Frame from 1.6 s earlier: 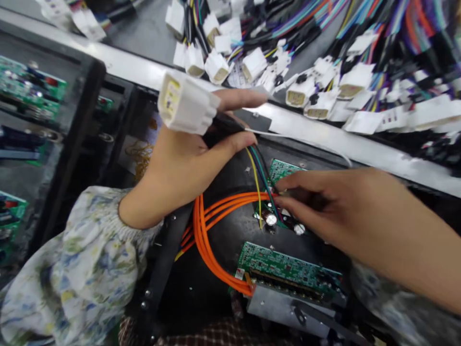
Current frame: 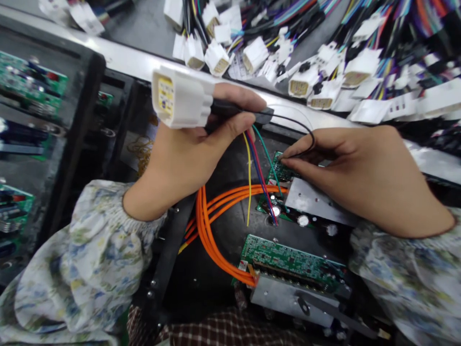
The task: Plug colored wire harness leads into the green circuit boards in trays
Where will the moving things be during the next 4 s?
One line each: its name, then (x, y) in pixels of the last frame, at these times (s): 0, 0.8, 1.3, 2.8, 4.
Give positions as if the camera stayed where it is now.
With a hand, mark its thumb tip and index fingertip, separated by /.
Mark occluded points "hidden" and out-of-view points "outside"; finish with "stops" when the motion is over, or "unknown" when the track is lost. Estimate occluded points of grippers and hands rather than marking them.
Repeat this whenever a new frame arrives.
left hand: (253, 116)/(265, 106) (252, 117)/(260, 103) (251, 125)/(262, 102) (254, 121)/(261, 102) (250, 119)/(257, 92)
right hand: (287, 161)/(285, 163) (289, 161)/(285, 161) (291, 181)/(295, 182) (284, 165)/(285, 167) unknown

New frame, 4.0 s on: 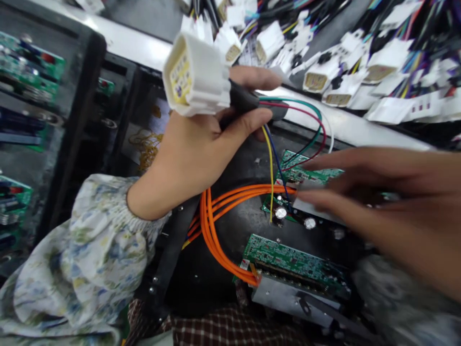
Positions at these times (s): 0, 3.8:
wire harness with a single white and yellow plug: (241, 99) (298, 171)
left hand: (260, 115)/(270, 85) (341, 330)/outside

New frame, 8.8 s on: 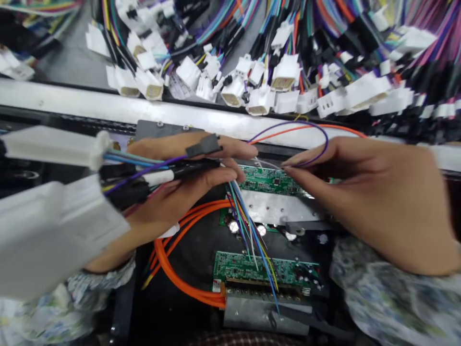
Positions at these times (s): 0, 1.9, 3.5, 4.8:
multicolored wire harness with several plugs: (169, 174) (167, 150) (175, 166) (178, 147)
left hand: (238, 160)/(247, 154) (232, 157)/(248, 127) (224, 159)/(241, 133) (222, 151)/(233, 91)
right hand: (297, 169)/(296, 169) (284, 173)/(285, 173) (301, 170)/(301, 172) unknown

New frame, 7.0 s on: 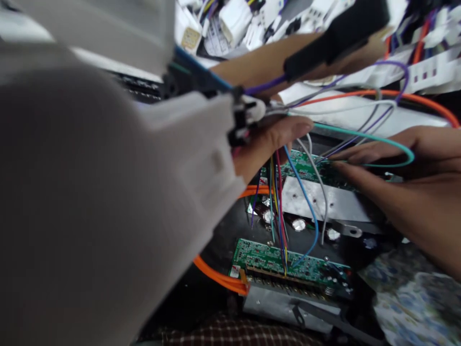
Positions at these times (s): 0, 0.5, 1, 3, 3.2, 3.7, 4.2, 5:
multicolored wire harness with several plugs: hidden hidden (213, 112) (204, 99) (199, 114) (205, 119) (220, 102) (243, 130)

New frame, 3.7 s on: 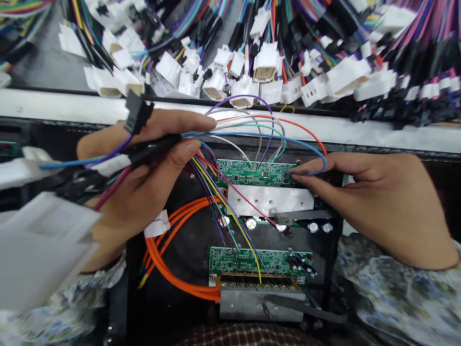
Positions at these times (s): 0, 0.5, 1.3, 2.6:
multicolored wire harness with several plugs: (140, 156) (143, 145) (182, 155) (167, 155)
left hand: (193, 139)/(206, 122) (198, 141)/(203, 109) (194, 140)/(210, 130) (202, 146)/(212, 124)

